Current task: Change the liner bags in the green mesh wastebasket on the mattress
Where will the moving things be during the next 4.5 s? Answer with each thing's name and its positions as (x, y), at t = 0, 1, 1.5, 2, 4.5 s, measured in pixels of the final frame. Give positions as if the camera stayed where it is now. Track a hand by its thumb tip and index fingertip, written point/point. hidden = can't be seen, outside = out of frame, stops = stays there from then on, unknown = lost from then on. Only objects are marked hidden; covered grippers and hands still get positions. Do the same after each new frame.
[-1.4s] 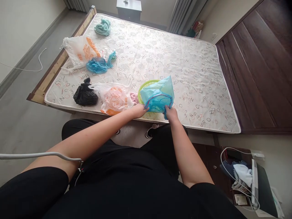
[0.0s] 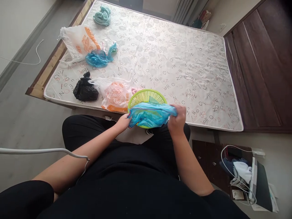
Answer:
green mesh wastebasket: (147, 105) (147, 105) (147, 105) (147, 105) (142, 120)
light blue drawstring liner bag: (151, 114) (150, 110) (145, 106) (159, 112) (145, 122)
left hand: (134, 116)/(136, 117) (138, 108)/(140, 110) (136, 107)/(138, 109) (136, 107)/(137, 104) (133, 109)/(130, 109)
right hand: (173, 109)/(169, 105) (164, 109)/(163, 117) (153, 104)/(153, 108) unknown

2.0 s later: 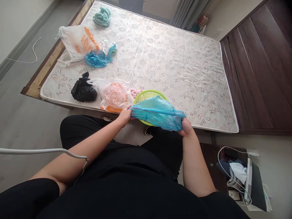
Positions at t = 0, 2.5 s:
green mesh wastebasket: (151, 105) (142, 122)
light blue drawstring liner bag: (157, 114) (144, 124)
left hand: (135, 109)/(136, 105) (132, 110)/(129, 110)

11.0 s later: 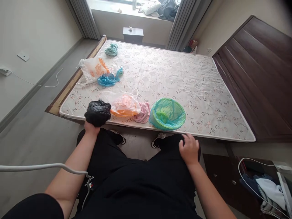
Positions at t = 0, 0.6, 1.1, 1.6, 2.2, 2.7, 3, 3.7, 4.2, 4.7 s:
crumpled black plastic bag: (98, 113) (137, 139) (136, 129) (151, 128) (160, 116) stops
left hand: (92, 112)/(98, 108) (137, 136)/(138, 131) (140, 124)/(141, 123) (147, 126)/(149, 128) (141, 141)/(143, 138) (135, 144)/(142, 139) (137, 143)/(142, 137) stops
right hand: (182, 140)/(182, 135) (140, 133)/(138, 130) (138, 132)/(143, 122) (156, 126)/(154, 121) (140, 148)/(139, 149) (137, 146)/(137, 144) stops

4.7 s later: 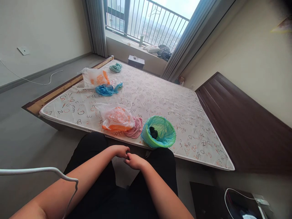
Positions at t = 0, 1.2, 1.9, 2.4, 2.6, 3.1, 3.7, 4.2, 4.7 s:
green mesh wastebasket: (159, 132) (159, 132) (159, 132) (163, 130) (164, 130) (155, 129) (152, 131) (159, 129) (152, 134)
light blue drawstring liner bag: (159, 132) (159, 132) (159, 132) (163, 130) (164, 130) (155, 129) (152, 131) (160, 130) (151, 134)
crumpled black plastic bag: (154, 133) (154, 133) (154, 133) (158, 132) (159, 133) (151, 131) (148, 131) stops
left hand: (126, 159)/(129, 152) (125, 159)/(129, 154) (131, 150)/(131, 149) (128, 153)/(128, 150) (128, 153)/(128, 150) (131, 146)/(132, 144) (128, 130)/(130, 131) (129, 131)/(131, 133) (132, 134)/(132, 130)
right hand: (125, 162)/(125, 160) (125, 162)/(125, 160) (134, 146)/(132, 145) (167, 139)/(163, 137) (162, 138)/(159, 136) (159, 141)/(159, 138) (160, 142)/(160, 138) (167, 142)/(166, 137) (162, 142)/(161, 138)

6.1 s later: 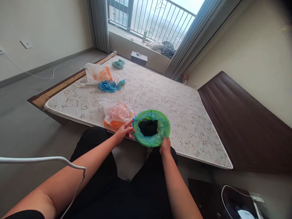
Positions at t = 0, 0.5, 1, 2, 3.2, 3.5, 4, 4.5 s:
green mesh wastebasket: (151, 128) (151, 129) (148, 129) (145, 130) (144, 128) (141, 122) (143, 121) (146, 124)
light blue drawstring liner bag: (151, 129) (151, 130) (148, 130) (145, 131) (145, 129) (143, 126) (145, 126) (147, 129)
left hand: (133, 128)/(133, 120) (133, 128)/(134, 123) (137, 133)/(133, 126) (132, 133)/(132, 131) unknown

